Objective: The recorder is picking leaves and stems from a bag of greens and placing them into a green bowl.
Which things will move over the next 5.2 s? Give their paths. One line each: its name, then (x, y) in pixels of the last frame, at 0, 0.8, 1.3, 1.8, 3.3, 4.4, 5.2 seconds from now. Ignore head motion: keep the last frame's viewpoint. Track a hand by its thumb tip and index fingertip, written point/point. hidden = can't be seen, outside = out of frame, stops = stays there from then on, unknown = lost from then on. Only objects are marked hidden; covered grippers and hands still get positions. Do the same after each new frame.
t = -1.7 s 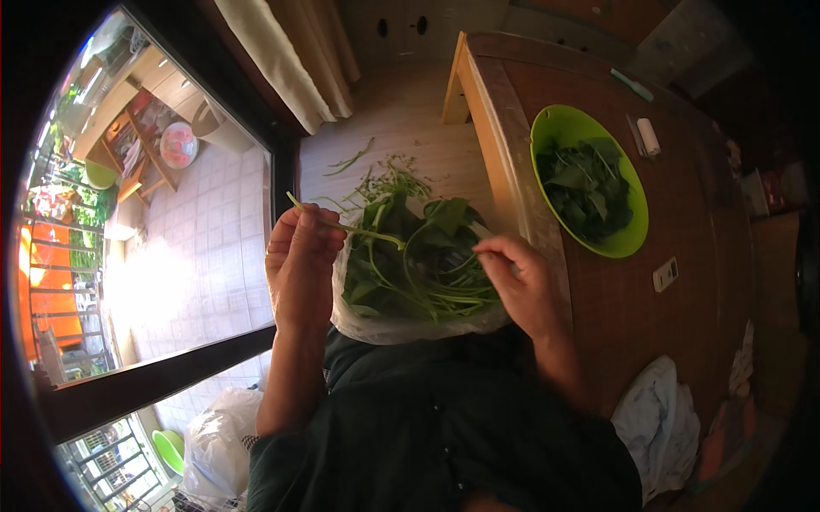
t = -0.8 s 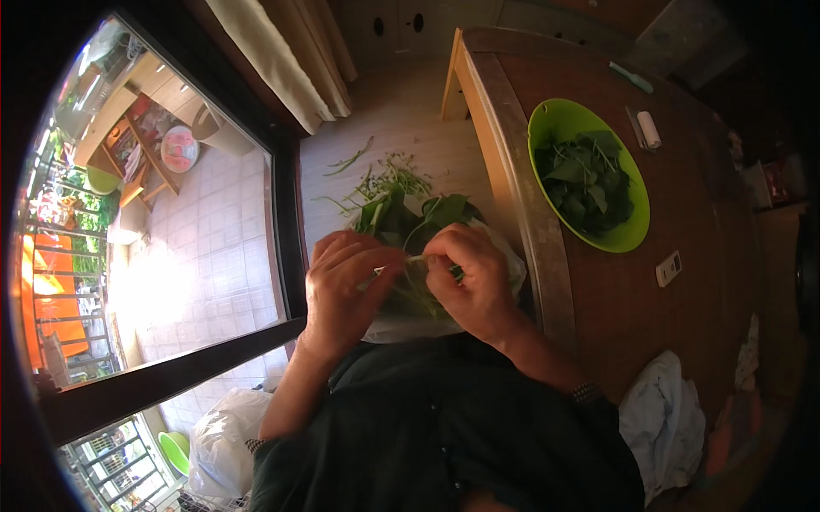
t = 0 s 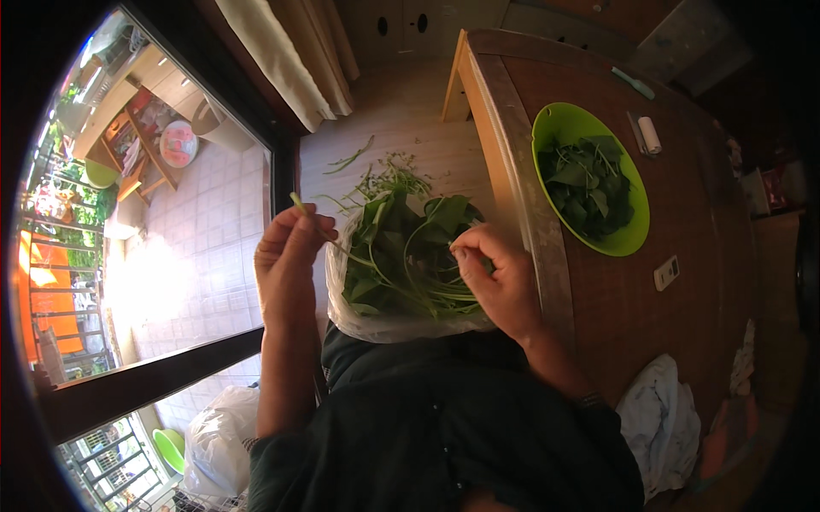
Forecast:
thin green stem: (318, 228) (364, 252) (377, 249) (390, 244) hidden hidden hidden
long green leaf stalk: hidden hidden hidden hidden (410, 257) (414, 259) (383, 273)
broad green leaf: hidden hidden hidden hidden (449, 212) (426, 193) (373, 190)
left hand: (309, 218)/(318, 211) (351, 239)/(359, 233) (371, 242)/(374, 233) (388, 253)/(392, 250) (377, 251)/(386, 238) (396, 259)/(403, 255) (356, 240)/(370, 240)
right hand: (462, 254)/(459, 250) (410, 175)/(415, 175) (392, 261)/(391, 262) (411, 241)/(408, 244) (458, 258)/(459, 251) (428, 295)/(428, 287) (416, 321)/(407, 295)

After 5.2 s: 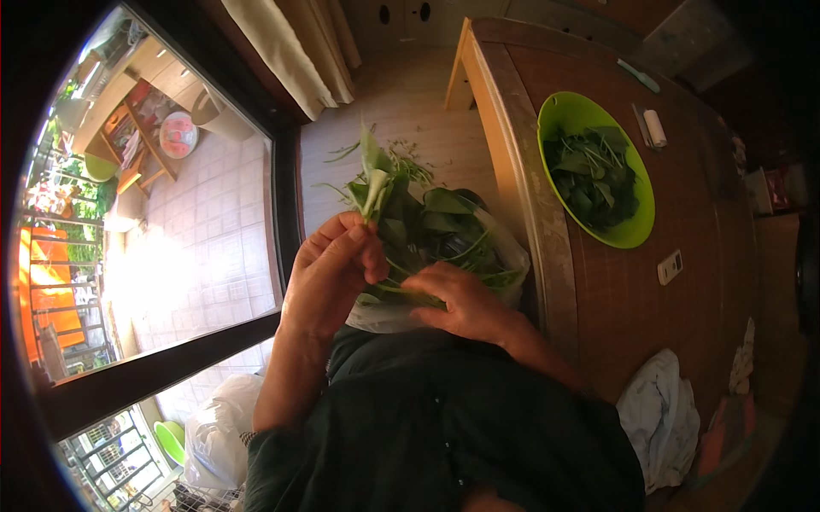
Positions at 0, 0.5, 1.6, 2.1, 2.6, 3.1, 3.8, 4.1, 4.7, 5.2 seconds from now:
long green leaf stalk: (386, 261) (422, 262) hidden (420, 247) (430, 254) (426, 255) (433, 247) (436, 246) (433, 282) (406, 274)
broad green leaf: (375, 175) (444, 206) (469, 237) (602, 179) stops
left hand: (357, 227)/(372, 227) (405, 253)/(415, 249) (422, 254)/(428, 256) (407, 249)/(416, 247) (425, 264)/(422, 246) (408, 260)/(410, 253) (404, 261)/(408, 252) (418, 267)/(422, 258) (416, 261)/(419, 253) (389, 238)/(394, 235)
right hand: (419, 311)/(409, 283) (430, 259)/(421, 242) (437, 251)/(431, 243) (592, 167)/(573, 150) (439, 252)/(428, 235) (449, 251)/(444, 251) (455, 242)/(456, 250) (454, 236)/(449, 245) (436, 242)/(433, 246) (427, 263)/(428, 268)

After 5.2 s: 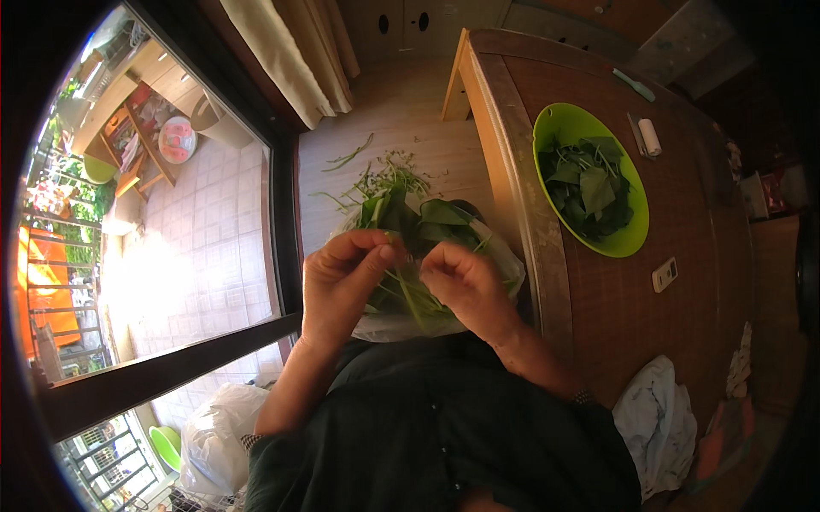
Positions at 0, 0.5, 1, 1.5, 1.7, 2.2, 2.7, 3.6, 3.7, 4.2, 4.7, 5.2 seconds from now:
long green leaf stalk: (404, 284) (362, 242) (317, 223) (303, 226) (307, 244) (445, 266) (450, 270) (415, 256) (413, 253) (399, 254) (363, 237) (332, 223)
left hand: (388, 248)/(392, 245) (317, 209)/(325, 206) (255, 192)/(263, 184) (243, 191)/(253, 185) (287, 203)/(297, 198) (431, 277)/(435, 272) (431, 282)/(433, 274) (413, 273)/(415, 265) (412, 272)/(413, 263) (392, 247)/(397, 238) (324, 213)/(333, 208) (285, 204)/(296, 196)
right hand: (424, 274)/(424, 278) (442, 298)/(443, 302) (460, 303)/(462, 305) (464, 297)/(467, 298) (467, 291)/(468, 287) (458, 249)/(458, 243) (460, 255)/(472, 256) (419, 248)/(423, 255) (416, 249)/(423, 256) (425, 260)/(431, 266) (449, 281)/(452, 286) (477, 286)/(480, 289)

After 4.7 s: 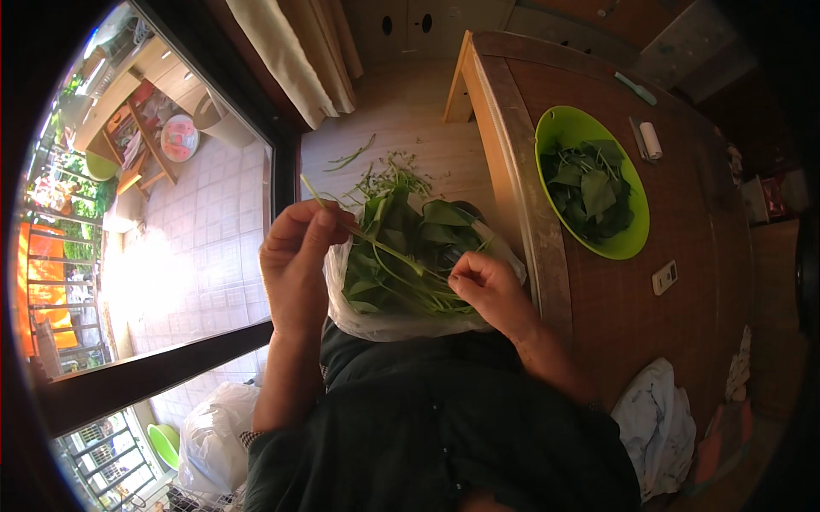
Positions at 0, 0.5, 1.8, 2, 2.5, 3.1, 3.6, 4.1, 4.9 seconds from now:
long green leaf stalk: (365, 237) (335, 222) (384, 287) (414, 274) (383, 274) (318, 257) (360, 246) (390, 249) (411, 256)
left hand: (327, 212)/(336, 208) (288, 203)/(298, 195) (376, 268)/(381, 257) (396, 283)/(398, 268) (384, 258)/(386, 252) (300, 230)/(309, 224) (338, 223)/(348, 213) (374, 226)/(378, 218) (399, 251)/(406, 239)
right hand: (451, 281)/(453, 286) (478, 286)/(481, 290) (432, 281)/(430, 273) (434, 279)/(434, 273) (433, 267)/(429, 266) (434, 126)/(430, 118) (395, 238)/(388, 241) (405, 271)/(402, 275) (418, 259)/(414, 258)

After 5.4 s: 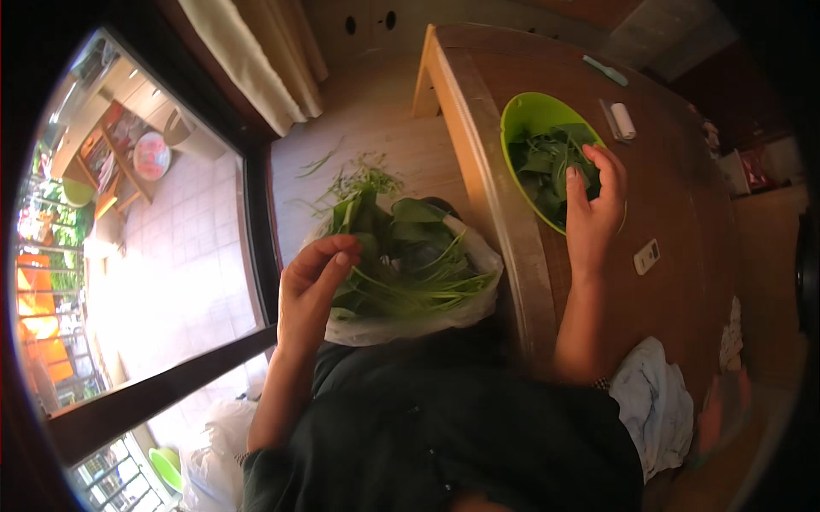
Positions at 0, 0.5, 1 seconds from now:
green leaf with curved stem: hidden (347, 234) (361, 217)
left hand: (347, 258)/(352, 242) (322, 253)/(330, 240) (343, 248)/(352, 244)
right hand: (566, 170)/(578, 155) (386, 290)/(388, 281) (395, 284)/(393, 278)

